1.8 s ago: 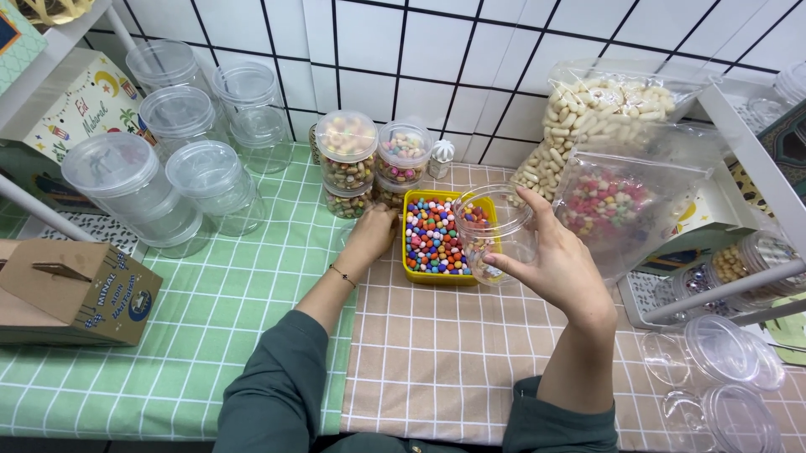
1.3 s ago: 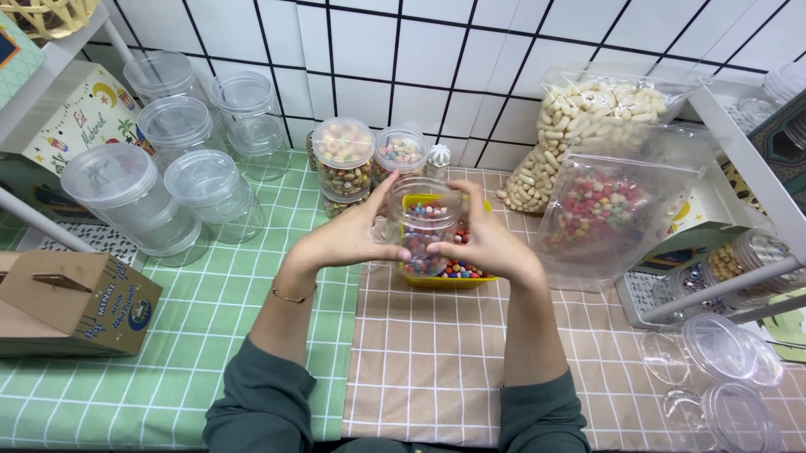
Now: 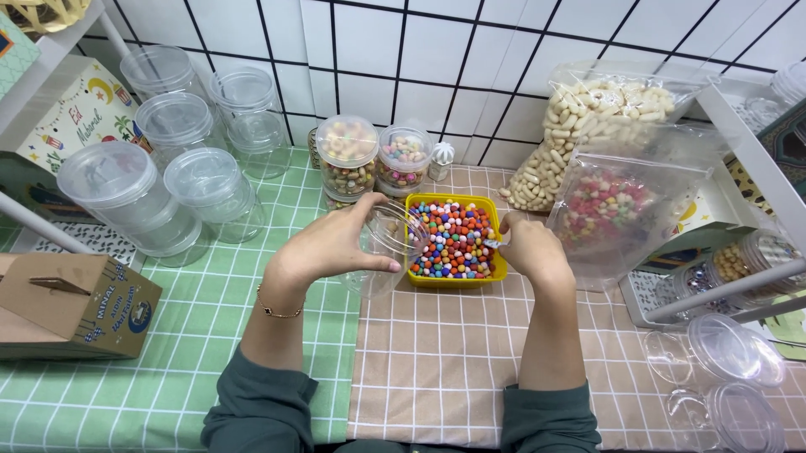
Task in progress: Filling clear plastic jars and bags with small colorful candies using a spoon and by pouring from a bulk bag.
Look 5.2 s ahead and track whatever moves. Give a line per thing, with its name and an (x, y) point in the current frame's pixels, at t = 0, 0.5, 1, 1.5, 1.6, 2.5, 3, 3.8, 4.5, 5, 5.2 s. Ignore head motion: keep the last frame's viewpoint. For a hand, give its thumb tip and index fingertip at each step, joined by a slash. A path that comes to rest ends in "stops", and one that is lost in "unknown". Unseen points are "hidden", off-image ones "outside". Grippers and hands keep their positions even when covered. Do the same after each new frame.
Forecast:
clear open plastic jar: (388, 247) (401, 253) (397, 255) (402, 260) (400, 262) (377, 255) (373, 270) (374, 264) stops
white plastic spoon: (490, 243) (482, 235) (477, 225) (471, 213) (463, 222) (494, 215) (489, 225) (478, 222) (482, 229) (493, 223) (492, 223)
left hand: (398, 271)/(386, 202) (416, 280)/(404, 209) (413, 279)/(399, 209) (417, 282)/(400, 211) (418, 283)/(403, 218) (392, 277)/(392, 215) (402, 284)/(401, 211) (395, 280)/(391, 213) (394, 281)/(398, 217) stops
right hand: (500, 252)/(504, 234) (490, 242)/(485, 237) (492, 243)/(485, 240) (513, 229)/(503, 211) (510, 244)/(497, 223) (529, 228)/(514, 222) (512, 234)/(511, 238) (504, 232)/(502, 241) (504, 235)/(501, 240) (518, 235)/(515, 242) (518, 236)/(516, 242)

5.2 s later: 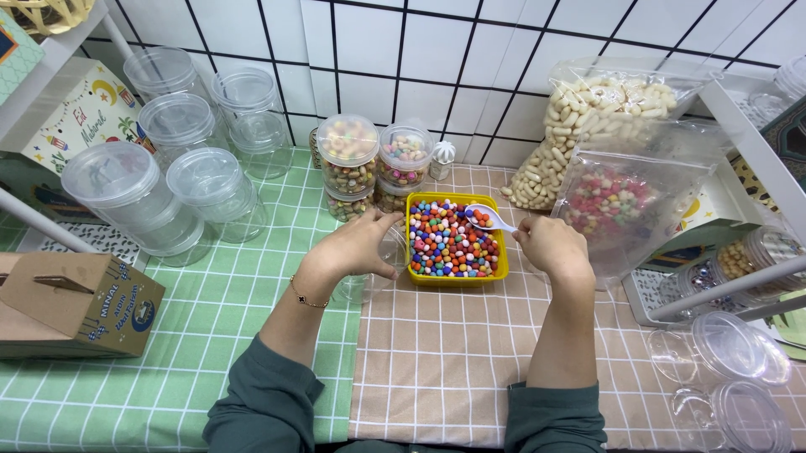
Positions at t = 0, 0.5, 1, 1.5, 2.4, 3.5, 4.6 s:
white plastic spoon: (494, 221) (491, 225) (488, 228) (456, 226) (447, 226) (480, 229) (488, 227)
left hand: (395, 281)/(399, 217) (396, 281)/(400, 217) (396, 280)/(400, 217) (398, 278)/(400, 198) (396, 277)/(399, 208) stops
right hand: (520, 234)/(518, 240) (516, 232)/(514, 238) (512, 234)/(511, 242) (484, 236)/(482, 241) (479, 239)/(456, 230) (504, 235)/(494, 233) (514, 234)/(504, 232)

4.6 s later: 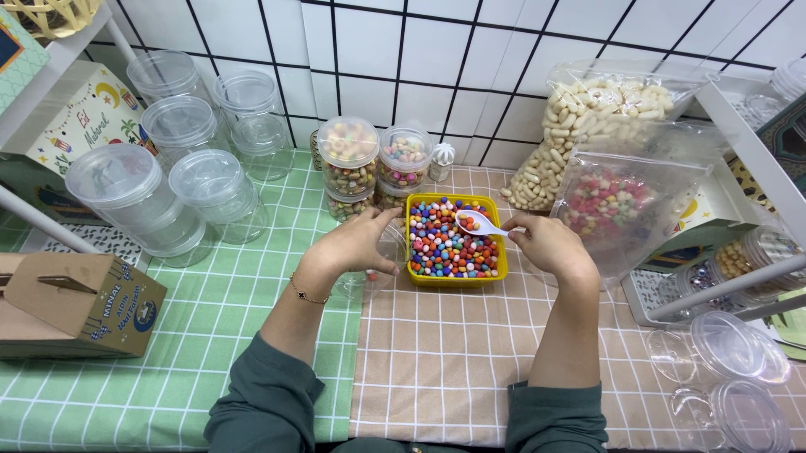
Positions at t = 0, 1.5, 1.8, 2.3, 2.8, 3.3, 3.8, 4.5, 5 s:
white plastic spoon: (487, 228) (399, 255) (447, 221) (492, 222) (483, 231) (476, 232) (453, 235) (448, 203) (480, 217)
left hand: (397, 276)/(398, 211) (398, 276)/(399, 212) (397, 277)/(399, 213) (397, 276)/(399, 213) (397, 276)/(399, 213) (397, 276)/(399, 213) (397, 277)/(399, 214) (388, 265)/(385, 195) (389, 286)/(380, 209)
right hand: (513, 234)/(503, 233) (420, 260)/(406, 258) (479, 237)/(461, 227) (516, 229)/(503, 226) (509, 235)/(500, 234) (501, 236)/(491, 236) (479, 242)/(469, 239) (485, 226)/(464, 209) (503, 247)/(495, 231)

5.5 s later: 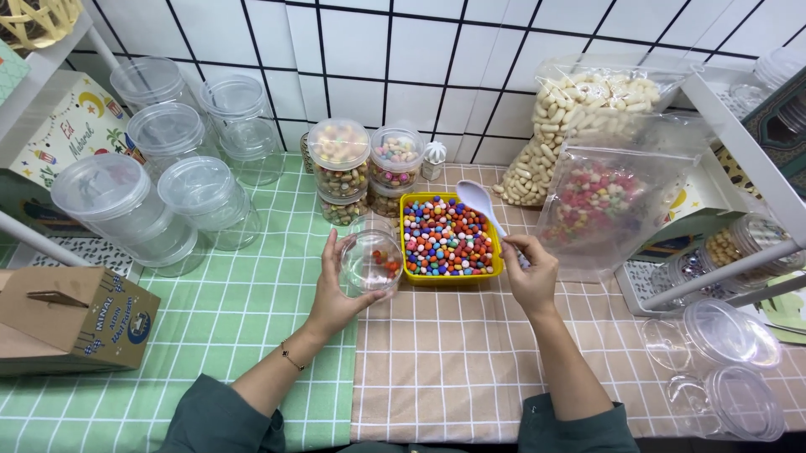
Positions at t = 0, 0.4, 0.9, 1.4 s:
clear open plastic jar: (371, 266) (376, 284) (384, 288) (375, 276)
white plastic spoon: (490, 216) (465, 236) (493, 253) (497, 251)
left hand: (385, 296)/(330, 230) (385, 323)/(359, 250) (388, 332)/(366, 246) (385, 307)/(356, 239)
right hand: (505, 244)/(504, 238) (480, 269)/(479, 254) (532, 234)/(521, 242) (531, 236)/(525, 241)

